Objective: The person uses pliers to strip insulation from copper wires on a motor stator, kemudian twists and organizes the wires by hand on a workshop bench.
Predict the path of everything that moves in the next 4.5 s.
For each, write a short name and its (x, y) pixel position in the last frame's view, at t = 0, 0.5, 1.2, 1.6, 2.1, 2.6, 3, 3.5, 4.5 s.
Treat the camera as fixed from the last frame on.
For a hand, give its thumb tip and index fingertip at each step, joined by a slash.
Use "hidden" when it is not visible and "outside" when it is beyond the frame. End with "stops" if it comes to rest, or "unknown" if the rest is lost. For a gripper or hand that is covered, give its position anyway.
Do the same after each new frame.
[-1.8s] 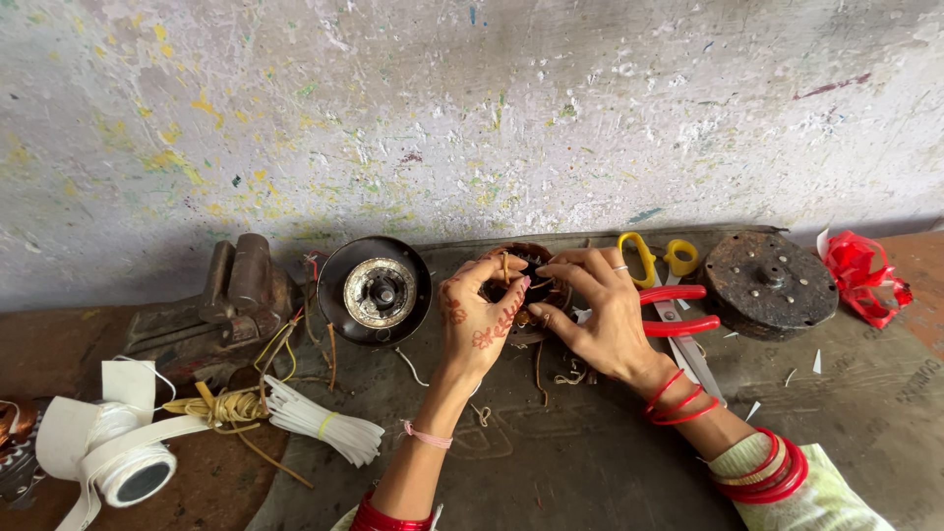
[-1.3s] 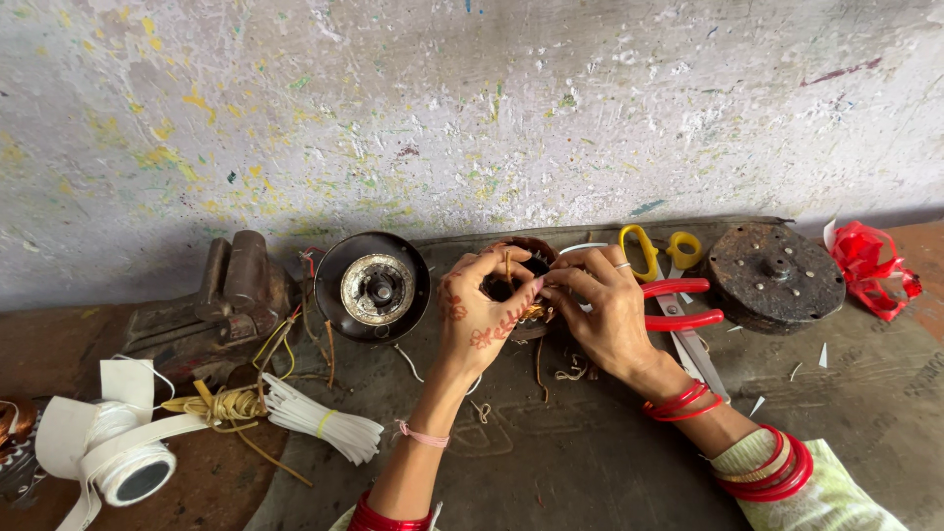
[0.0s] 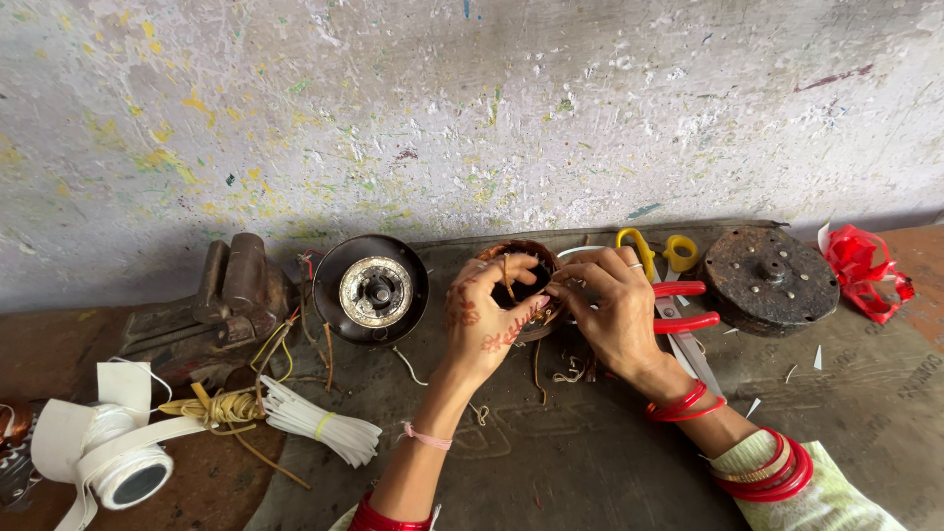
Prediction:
red-handled pliers: (656, 308) (656, 308) (656, 308) (656, 308) (656, 308) (656, 308) (623, 317) (604, 323) (604, 323)
left hand: (543, 293)/(531, 269) (533, 283)/(523, 268) (531, 283)/(523, 266) (524, 288)/(514, 271) (521, 282)/(518, 266) (520, 290)/(514, 279) (541, 286)/(505, 227) (544, 282)/(516, 235) (588, 322)/(597, 285)
right hand: (554, 290)/(560, 275) (589, 296)/(568, 283) (554, 304)/(557, 289) (563, 302)/(560, 285) (596, 272)/(589, 258) (636, 356)/(612, 283) (632, 351)/(613, 287) (543, 330)/(555, 307) (615, 259)/(612, 250)

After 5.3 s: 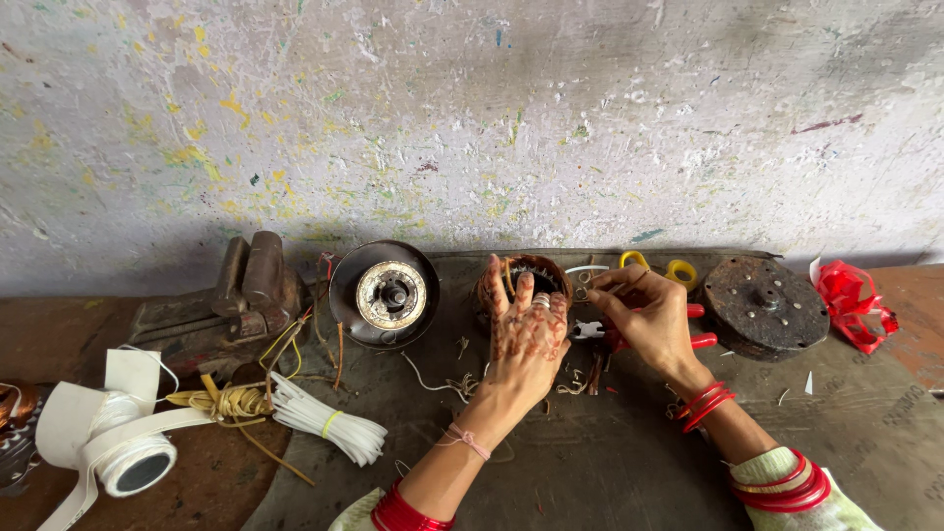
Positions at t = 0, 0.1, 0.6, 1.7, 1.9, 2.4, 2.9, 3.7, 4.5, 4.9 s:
copper-wound motor stator: (525, 295) (525, 295) (522, 279) stops
red-handled pliers: (628, 329) (628, 329) (628, 329) (628, 329) (628, 329) (628, 329) (619, 330) (622, 308) (605, 288) (601, 288)
left hand: (566, 333)/(559, 296) (564, 339)/(559, 294) (528, 329)/(539, 270) (560, 325)/(565, 307) (557, 323)/(565, 310) (558, 319)/(564, 317) (555, 315)/(552, 294) (551, 313)/(542, 301) (557, 305)/(561, 296) (560, 305)/(557, 292)
right hand: (595, 294)/(600, 284) (592, 297)/(598, 287) (578, 318)/(584, 306) (570, 318)/(570, 300) (571, 314)/(573, 299) (570, 313)/(573, 303) (640, 378)/(611, 302) (644, 316)/(635, 299) (624, 306)/(612, 255) (622, 308)/(609, 250)

